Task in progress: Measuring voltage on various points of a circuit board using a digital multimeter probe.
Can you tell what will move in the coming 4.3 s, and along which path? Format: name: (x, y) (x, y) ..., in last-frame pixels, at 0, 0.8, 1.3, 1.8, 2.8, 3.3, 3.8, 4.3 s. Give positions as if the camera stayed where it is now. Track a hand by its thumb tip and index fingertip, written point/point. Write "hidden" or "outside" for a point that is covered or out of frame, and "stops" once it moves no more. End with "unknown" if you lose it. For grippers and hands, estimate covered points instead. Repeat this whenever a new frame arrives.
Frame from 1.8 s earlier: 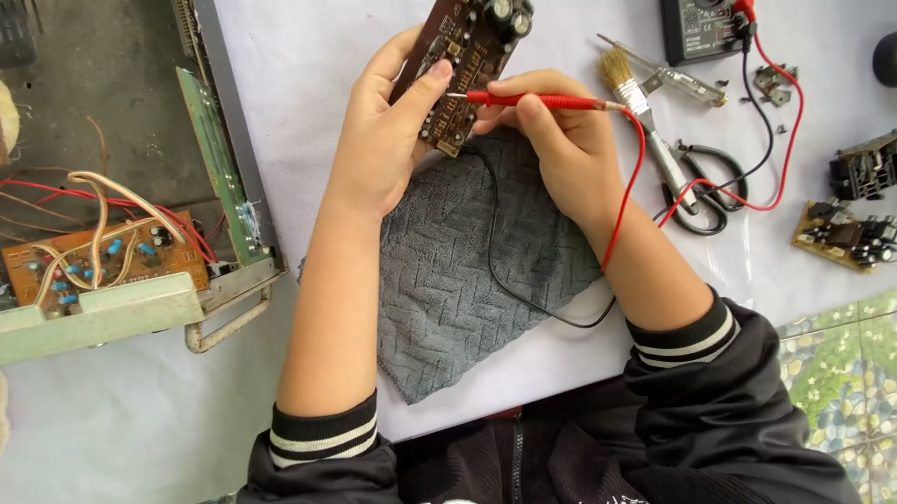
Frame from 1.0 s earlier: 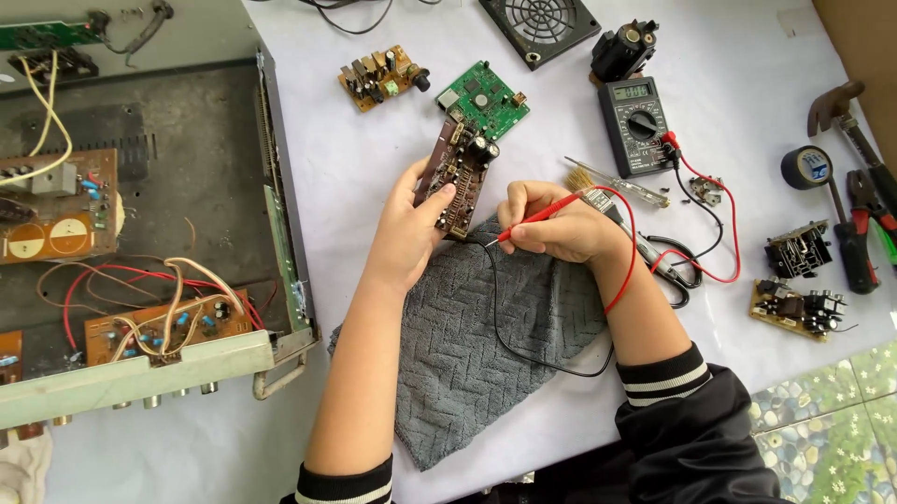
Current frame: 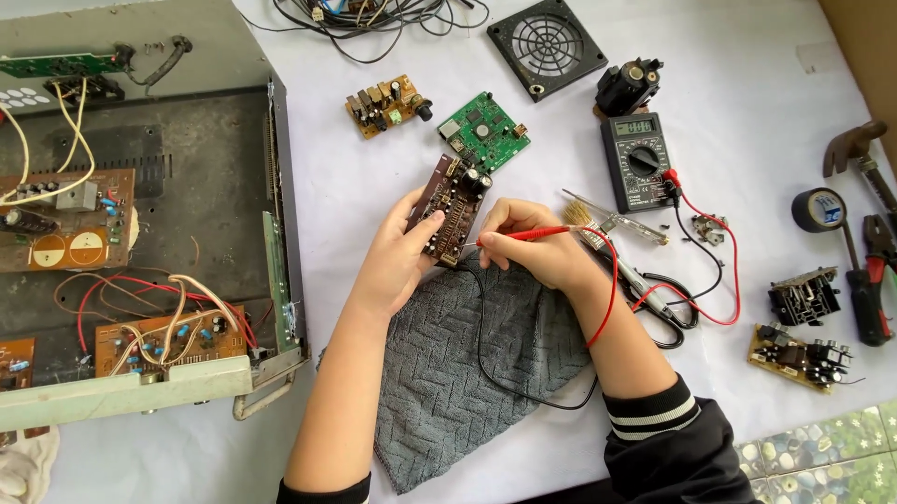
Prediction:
red multimeter probe: (530, 234) (529, 235) (529, 234) (528, 233) (511, 248) stops
left hand: (440, 212)/(438, 186) (435, 216)/(435, 194) (436, 215)/(435, 192) (437, 214)/(438, 190) (448, 228)/(441, 185) (447, 228)/(440, 183) (448, 230)/(445, 185) (453, 235)/(450, 184)
right hand: (486, 239)/(488, 241) (478, 238)/(487, 240) (483, 231)/(493, 233) (481, 227)/(490, 230) (463, 238)/(475, 249) stops

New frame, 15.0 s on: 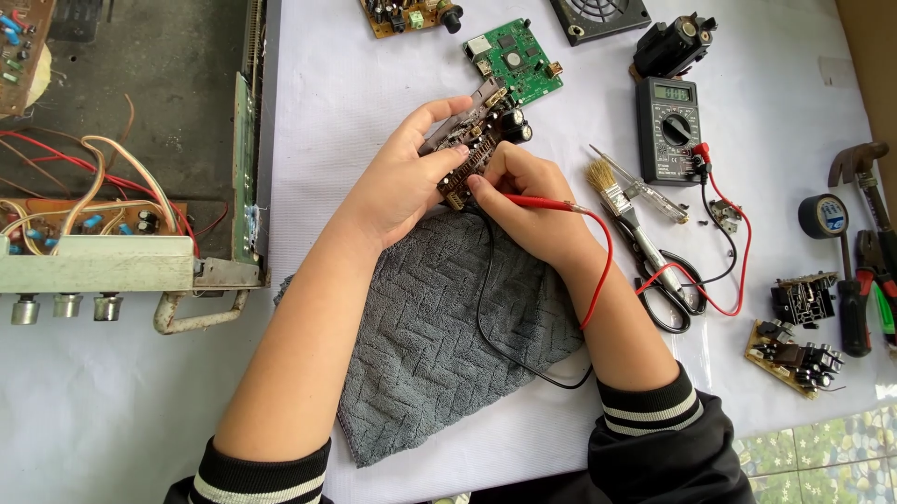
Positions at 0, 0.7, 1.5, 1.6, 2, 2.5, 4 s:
red multimeter probe: (537, 202) (531, 201) (526, 198) (527, 197) (519, 195) (520, 193) (511, 165)
left hand: (465, 151)/(471, 102) (464, 148)/(470, 99) (464, 149)/(472, 97) (464, 148)/(472, 95) (458, 150)/(468, 91) (461, 154)/(460, 99) (454, 128)/(473, 101)
right hand: (477, 178)/(487, 193) (474, 178)/(486, 192) (474, 179)/(483, 190) (473, 179)/(482, 189) (467, 180)/(479, 185) (468, 178)/(481, 188) (470, 162)/(485, 170)

